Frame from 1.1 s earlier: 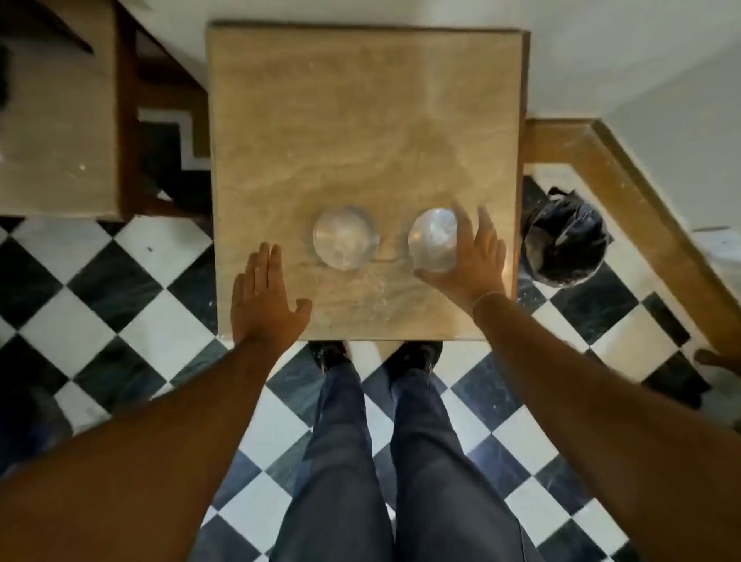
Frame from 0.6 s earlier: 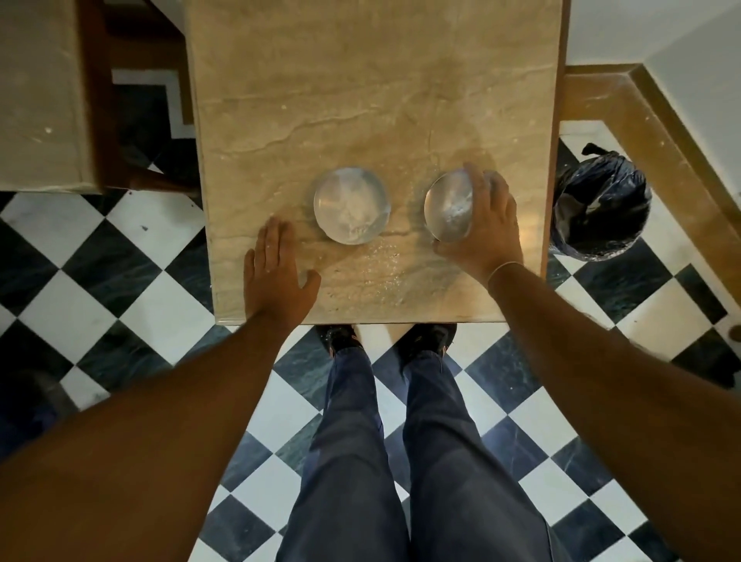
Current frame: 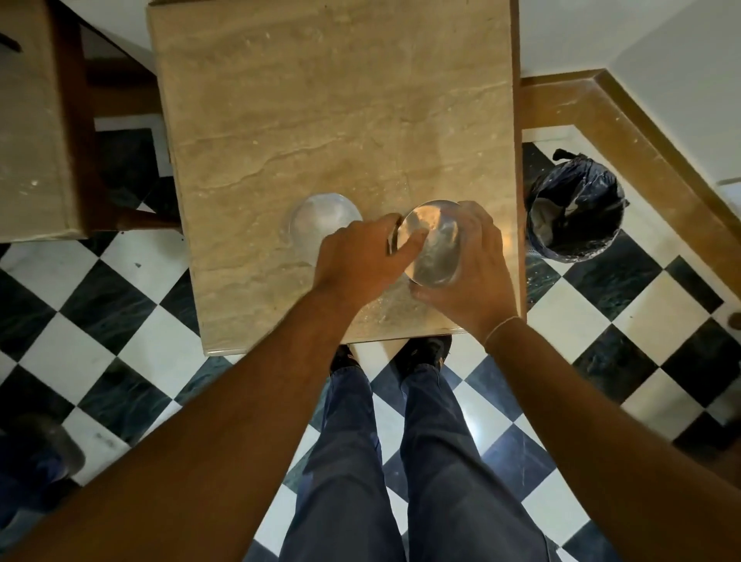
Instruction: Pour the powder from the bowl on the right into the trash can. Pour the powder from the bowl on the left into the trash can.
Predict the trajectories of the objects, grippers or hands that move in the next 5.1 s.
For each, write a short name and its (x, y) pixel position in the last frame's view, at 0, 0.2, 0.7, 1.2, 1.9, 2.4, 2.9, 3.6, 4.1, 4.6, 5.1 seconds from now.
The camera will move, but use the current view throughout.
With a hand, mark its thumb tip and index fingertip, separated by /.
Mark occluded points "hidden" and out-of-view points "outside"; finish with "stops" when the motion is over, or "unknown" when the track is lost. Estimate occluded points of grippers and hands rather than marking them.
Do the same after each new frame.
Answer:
small steel bowl: (433, 242) (463, 244) (538, 270) (688, 188) (616, 207) (585, 205) (458, 228) stops
small steel bowl: (323, 227) (323, 227) (323, 227) (323, 227) (323, 227) (323, 227) (326, 229) (405, 227) (601, 206) (627, 174) (620, 193)
left hand: (422, 228)/(405, 225) (423, 223)/(413, 244) (507, 229)/(491, 253) (461, 233)/(457, 216) (409, 252)/(404, 233) (380, 244)/(336, 196) (364, 260)/(306, 189) (442, 267)/(379, 170) (439, 226)/(392, 173) (329, 240)/(299, 203) (332, 247)/(304, 212)
right hand: (410, 287)/(445, 211) (426, 288)/(479, 213) (569, 235)/(500, 249) (638, 181)/(711, 169) (588, 189)/(648, 177) (635, 183)/(576, 194) (486, 192)/(474, 215) (448, 183)/(436, 197) (650, 170)/(603, 179) (592, 171)/(650, 147) (589, 182)/(653, 165)

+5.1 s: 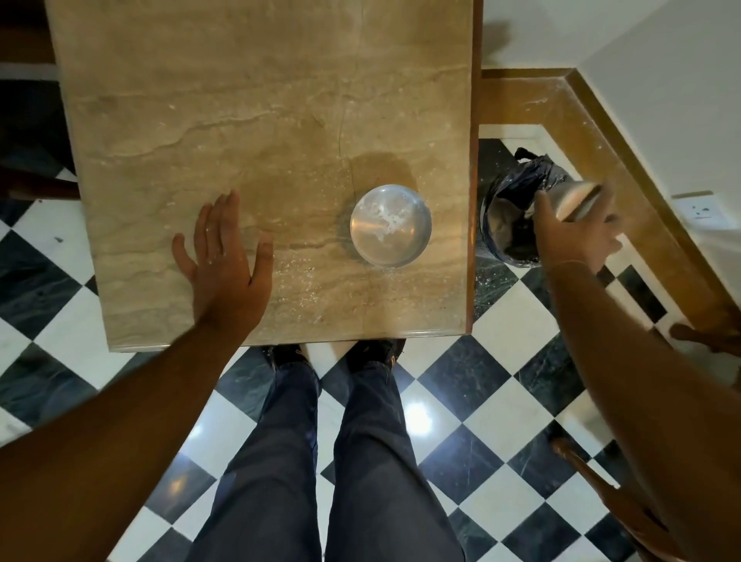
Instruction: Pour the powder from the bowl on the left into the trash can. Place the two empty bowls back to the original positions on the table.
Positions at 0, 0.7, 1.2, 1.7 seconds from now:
small steel bowl: (573, 202) (553, 202) (272, 252) (230, 230)
left hand: (257, 239)/(225, 196) (304, 250)/(265, 194) (320, 298)/(258, 185) (274, 254)/(210, 182)
right hand: (544, 187)/(609, 175) (595, 174)/(564, 182) (296, 212)/(268, 233) (328, 190)/(347, 154)

